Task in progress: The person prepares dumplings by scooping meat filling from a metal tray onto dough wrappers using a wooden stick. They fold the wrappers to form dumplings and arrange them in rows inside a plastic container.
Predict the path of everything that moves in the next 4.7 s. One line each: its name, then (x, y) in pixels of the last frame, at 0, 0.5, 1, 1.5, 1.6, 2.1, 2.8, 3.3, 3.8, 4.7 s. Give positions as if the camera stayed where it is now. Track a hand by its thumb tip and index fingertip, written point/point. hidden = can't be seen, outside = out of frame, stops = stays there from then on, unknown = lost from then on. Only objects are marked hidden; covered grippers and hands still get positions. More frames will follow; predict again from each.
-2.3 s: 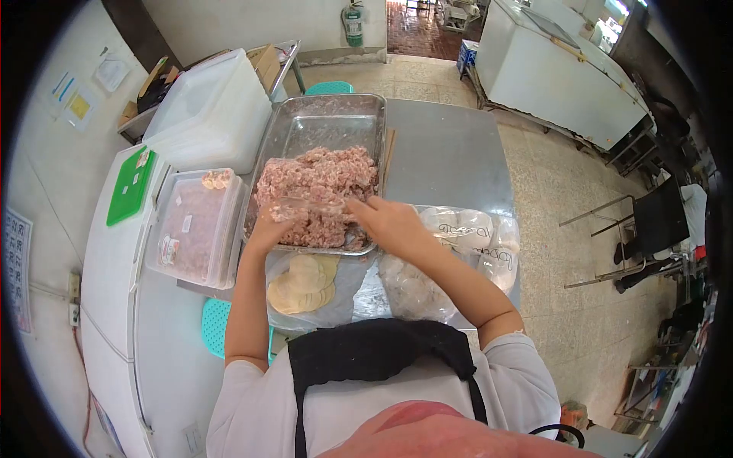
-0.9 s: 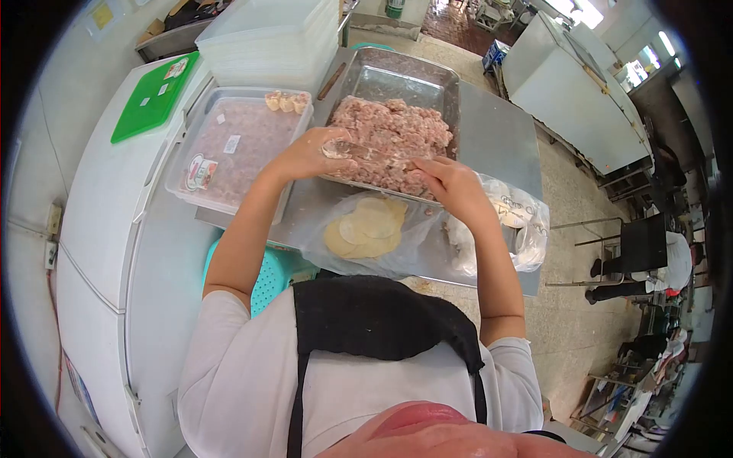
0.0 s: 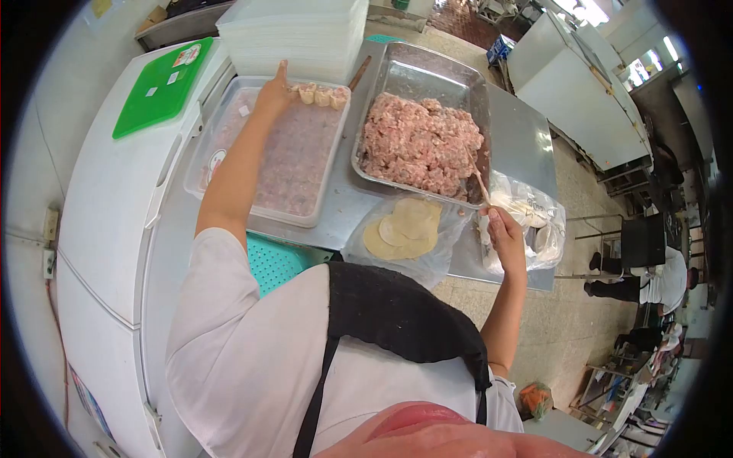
wooden spreading stick: (481, 185) (437, 162) (439, 164) hidden hidden hidden (402, 176) hidden hidden (455, 156)
meat dumpling in yellow wrapper: hidden hidden hidden (409, 219) (406, 218) (385, 224) (398, 205) (397, 219) (395, 223) (413, 140)
left hand: (297, 92)/(282, 56) (407, 176)/(408, 156) (419, 217)/(414, 212) (398, 222)/(397, 215) (398, 217)/(398, 211) (379, 229)/(379, 220) (393, 208)/(394, 202) (391, 228)/(395, 222) (384, 229)/(393, 221) (377, 109)/(410, 115)
right hand: (492, 207)/(481, 211) (454, 167)/(459, 170) (462, 169)/(463, 170) (440, 170)/(441, 168) (420, 186)/(421, 184) (419, 178)/(423, 177) (421, 181)/(423, 183) (434, 161)/(437, 160) (436, 172)/(443, 176) (482, 185)/(480, 170)

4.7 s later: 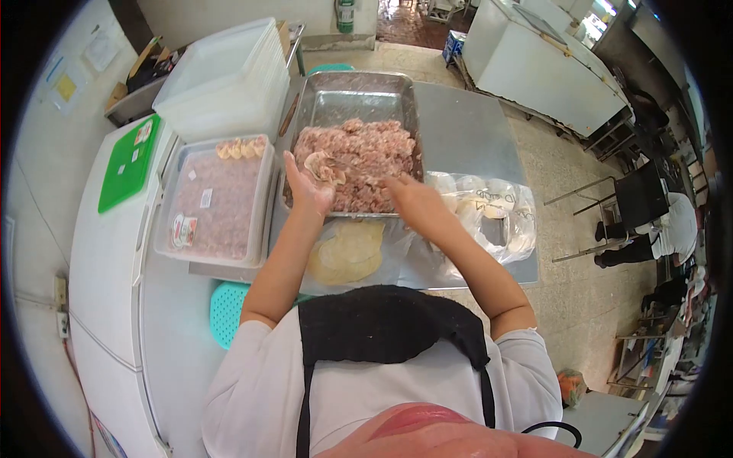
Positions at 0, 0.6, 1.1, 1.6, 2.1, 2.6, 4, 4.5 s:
wooden spreading stick: (361, 172) (409, 166) (388, 164) (403, 176) (350, 177) (350, 195) (362, 187) (328, 175)
meat dumpling in yellow wrapper: (322, 168) (354, 160) (334, 169) (351, 177) (303, 176) (212, 168) (213, 152) (213, 152)
left hand: (283, 149)/(317, 145) (368, 160)/(353, 132) (362, 170)/(352, 163) (371, 192)/(363, 160) (320, 189)/(313, 163) (215, 175)/(211, 158) (335, 240)/(333, 231) (329, 237)/(332, 229)
right hand: (397, 193)/(393, 178) (436, 171)/(427, 166) (421, 175)/(411, 162) (434, 183)/(425, 172) (387, 186)/(380, 171) (356, 205)/(357, 195) (372, 185)/(381, 187) (341, 173)/(349, 176)

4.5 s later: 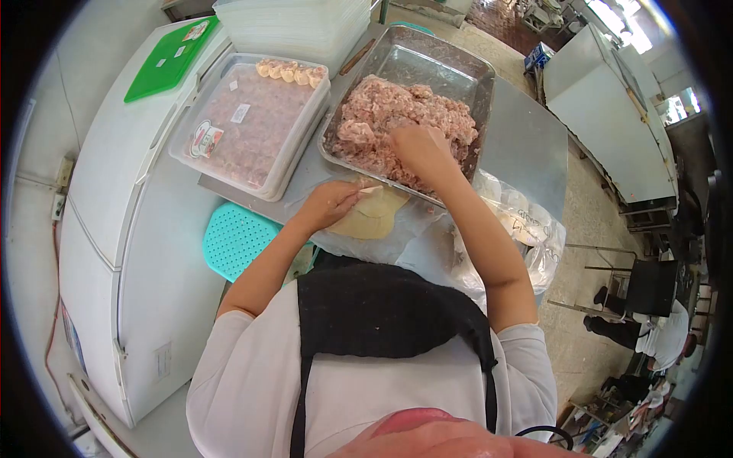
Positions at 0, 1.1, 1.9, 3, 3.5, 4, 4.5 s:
wooden spreading stick: (380, 133) (417, 157) (389, 140) (456, 164) (472, 147) (409, 153) (312, 119)
meat dumpling in yellow wrapper: (369, 194) (376, 193) (357, 118) (423, 147) (405, 143) (385, 132) (288, 106)
left hand: (357, 197)/(364, 190) (372, 181)/(378, 174) (321, 89)/(359, 91) (432, 162)/(437, 143) (418, 159)/(426, 118) (400, 161)/(408, 141) (291, 128)/(297, 98)
right hand: (396, 136)/(402, 143) (427, 161)/(417, 176) (410, 160)/(412, 145) (480, 175)/(473, 162) (492, 175)/(490, 163) (444, 182)/(440, 168) (336, 139)/(339, 119)

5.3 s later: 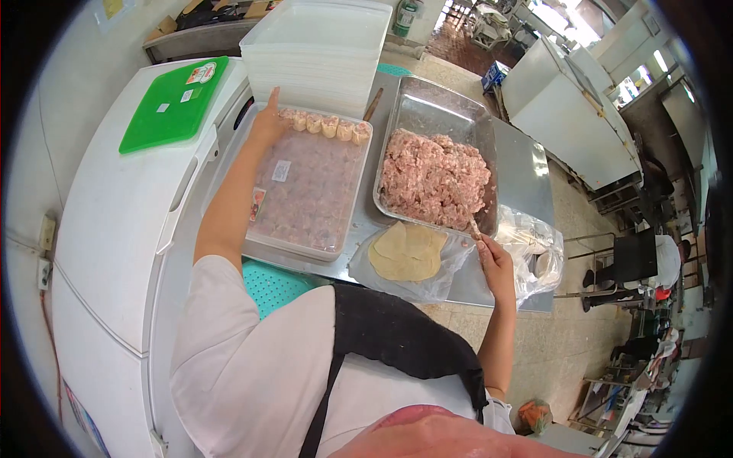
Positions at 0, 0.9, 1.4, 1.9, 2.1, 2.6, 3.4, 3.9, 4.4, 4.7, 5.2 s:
wooden spreading stick: (474, 227) hidden hidden (458, 220) (452, 214) (436, 200) (428, 223) (452, 211) (466, 209) (460, 202) (492, 204)
meat dumpling in yellow wrapper: hidden hidden (409, 235) (404, 238) (404, 240) (413, 248) (410, 220) (428, 224) (417, 195) (443, 185) (446, 191)
left hand: (289, 120)/(275, 83) (428, 246)/(425, 239) (403, 223)/(402, 226) (410, 261)/(413, 249) (407, 257)/(409, 248) (408, 225)/(412, 228) (400, 199)/(406, 198) (424, 203)/(426, 206) (411, 173)/(415, 170) (418, 156)/(443, 157) (441, 163)/(447, 157)
right hand: (480, 240)/(476, 234) (466, 218)/(468, 219) (467, 223)/(466, 223) (474, 216)/(479, 217) (460, 204)/(469, 204) (449, 199)/(453, 204) (446, 226)/(445, 226) (444, 219)/(441, 223) (468, 219)/(463, 223) (475, 216)/(470, 208) (514, 227)/(509, 217)

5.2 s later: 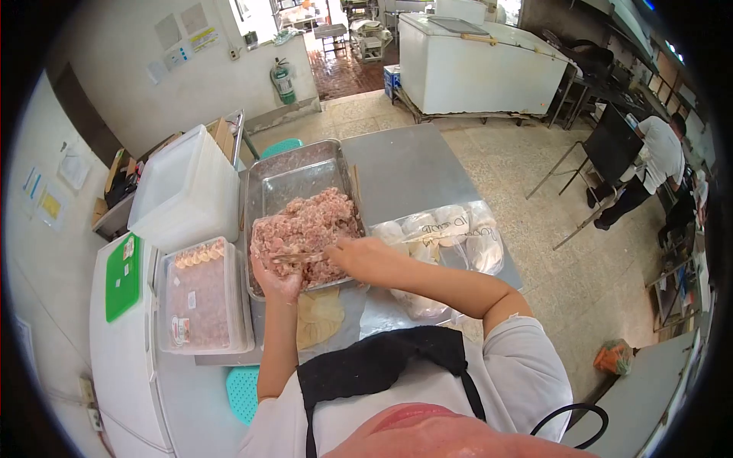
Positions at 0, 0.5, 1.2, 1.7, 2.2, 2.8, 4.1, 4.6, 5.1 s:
wooden spreading stick: (305, 255) (330, 249) (341, 242) (320, 252) (312, 262) (246, 281) (316, 271) (317, 263) (333, 259)
meat dumpling in yellow wrapper: (278, 262) (288, 255) (288, 265) (290, 263) (281, 266) (224, 279) (173, 263) stops
left hand: (252, 247)/(267, 234) (300, 253)/(285, 224) (306, 268)/(296, 252) (306, 267)/(298, 259) (296, 272)/(288, 250) (235, 289)/(230, 270) (229, 293)/(226, 277) (321, 307)/(320, 304) (360, 289)/(358, 284)
right hand: (347, 259)/(340, 251) (359, 247)/(352, 245) (364, 240)/(363, 237) (352, 248)/(345, 240) (342, 261)/(338, 252) (270, 283)/(263, 270) (334, 259)/(340, 257) (332, 254)/(343, 257) (347, 251)/(357, 252)

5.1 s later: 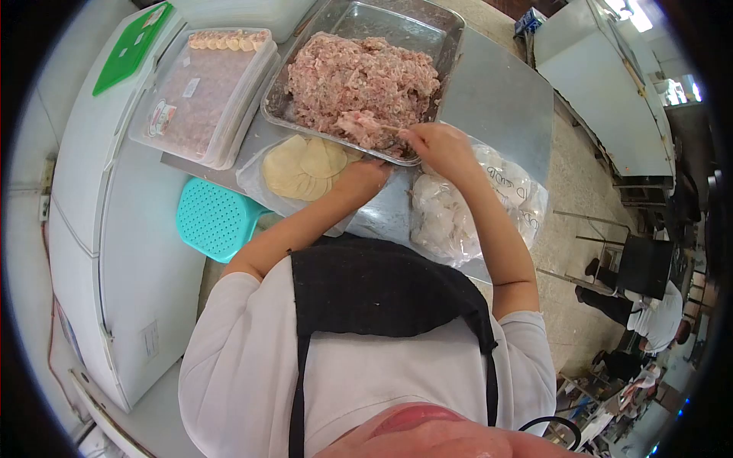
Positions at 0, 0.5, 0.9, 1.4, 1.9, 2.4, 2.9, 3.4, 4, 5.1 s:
wooden spreading stick: (387, 127) (401, 119) (363, 110) (353, 115) (360, 84) (355, 92) (412, 88) (409, 62) (389, 119) (304, 76)
meat dumpling in yellow wrapper: hidden (327, 122) (293, 71) (297, 64) (314, 57) (327, 87) (363, 55) (349, 70) (359, 112) (256, 85)
left hand: (385, 173)/(385, 166) (332, 108)/(335, 101) (286, 53)/(295, 52) (282, 45)/(302, 37) (281, 36)/(319, 25) (297, 50)/(331, 51) (364, 67)/(362, 15) (369, 78)/(361, 35) (366, 118)/(375, 97) (267, 96)/(268, 64)
right hand: (410, 131)/(418, 139) (420, 123)/(425, 123) (381, 113)/(388, 116) (364, 119)/(370, 134) (377, 96)/(382, 85) (402, 119)/(395, 97) (438, 108)/(424, 120) (434, 105)/(433, 87) (430, 132)/(424, 121) (329, 107)/(335, 91)

